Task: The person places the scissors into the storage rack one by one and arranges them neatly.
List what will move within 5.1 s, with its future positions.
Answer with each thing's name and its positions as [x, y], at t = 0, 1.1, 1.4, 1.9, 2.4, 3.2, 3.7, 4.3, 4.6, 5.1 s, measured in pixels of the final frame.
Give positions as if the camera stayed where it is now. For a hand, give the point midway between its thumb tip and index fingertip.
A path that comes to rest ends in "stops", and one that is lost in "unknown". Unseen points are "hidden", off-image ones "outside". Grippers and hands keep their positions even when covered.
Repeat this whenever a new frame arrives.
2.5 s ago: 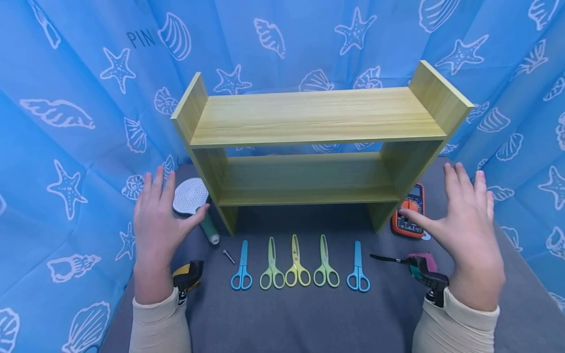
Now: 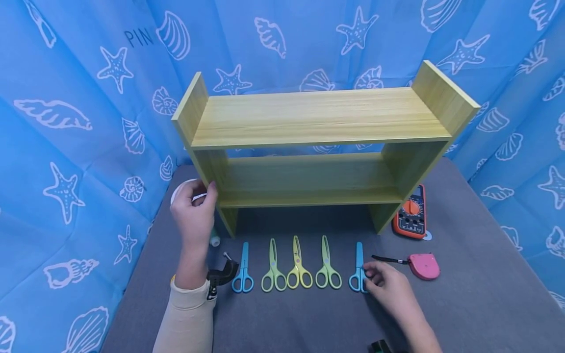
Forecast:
blue scissors: [359, 272] [366, 268] [373, 260] [385, 244] [395, 226] [354, 147] [269, 113] [211, 111] [213, 122] [210, 125]
right hand: [370, 275] [379, 275] [386, 269] [399, 253] [414, 239] [375, 157] [289, 116] [229, 114] [227, 122] [221, 117]

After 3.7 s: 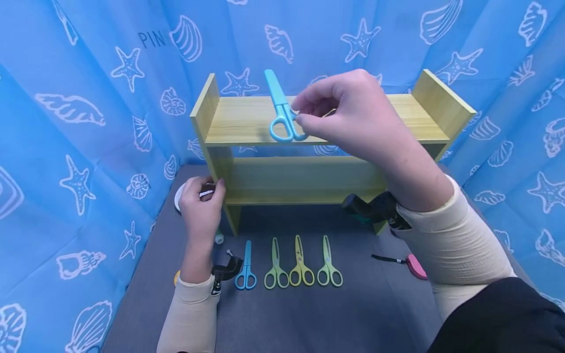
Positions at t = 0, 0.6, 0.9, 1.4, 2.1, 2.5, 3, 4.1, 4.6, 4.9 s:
blue scissors: [283, 112] [226, 110] [226, 121] stops
right hand: [303, 115] [244, 113] [241, 120] [236, 116] [279, 125] [309, 152] [352, 178] [365, 244] [352, 266] [347, 273]

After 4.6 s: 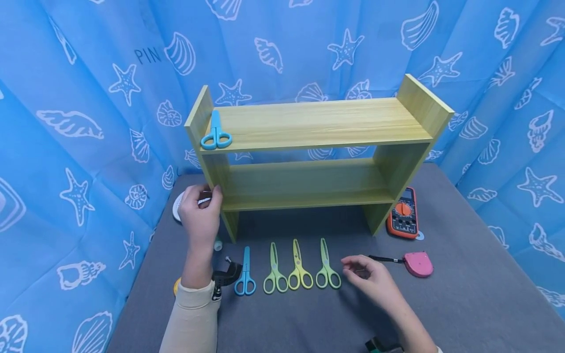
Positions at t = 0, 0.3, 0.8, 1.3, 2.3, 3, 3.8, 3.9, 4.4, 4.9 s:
light green scissors: [326, 267] [326, 267] [327, 267] [327, 266] [341, 255] [351, 244] [361, 203] [358, 197] [333, 160] [294, 119]
right hand: [348, 266] [344, 273] [340, 275] [341, 276] [358, 267] [368, 257] [381, 219] [379, 212] [355, 172] [315, 130]

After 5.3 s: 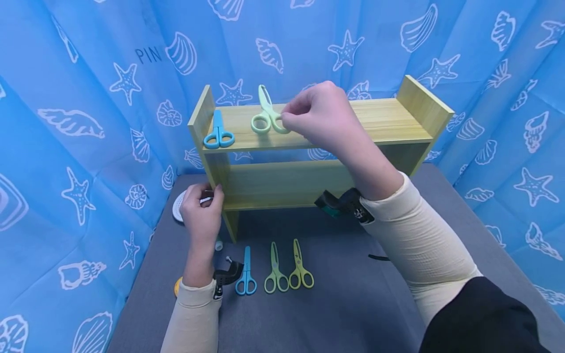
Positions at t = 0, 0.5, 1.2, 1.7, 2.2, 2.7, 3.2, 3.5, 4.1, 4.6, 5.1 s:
light green scissors: [268, 112] [252, 128] stops
right hand: [291, 121] [276, 134] [291, 127] [325, 155] [348, 185] [343, 218] [329, 244] [319, 259] [309, 274] stops

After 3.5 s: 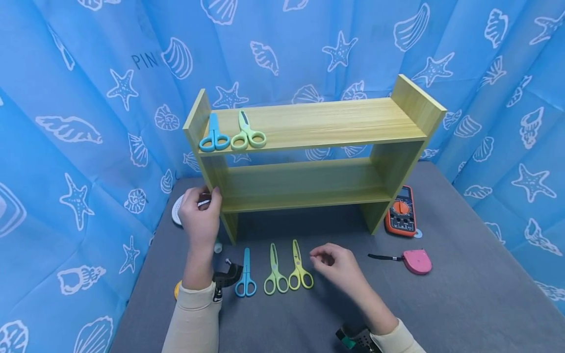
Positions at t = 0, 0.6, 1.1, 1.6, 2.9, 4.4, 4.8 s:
yellow scissors: [298, 268] [298, 266] [298, 267] [299, 267] [330, 262] [366, 182] [336, 127]
right hand: [317, 259] [308, 274] [309, 272] [312, 276] [348, 269] [390, 195] [362, 135]

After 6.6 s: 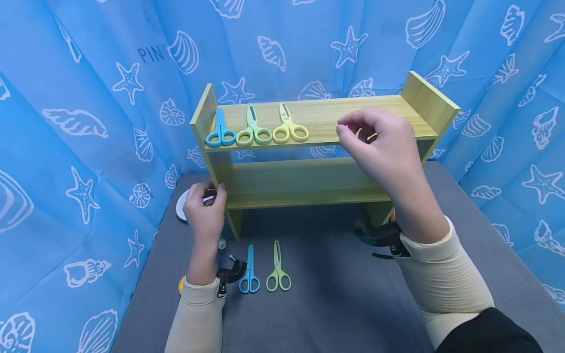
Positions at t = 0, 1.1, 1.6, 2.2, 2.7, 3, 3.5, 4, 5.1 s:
light green scissors: [278, 269] [278, 269] [278, 269] [278, 269] [279, 268] [279, 268] [298, 267] [323, 260] [383, 190]
right hand: [345, 126] [349, 214] [318, 251] [294, 270] [290, 277] [294, 279] [315, 277] [340, 271] [403, 203]

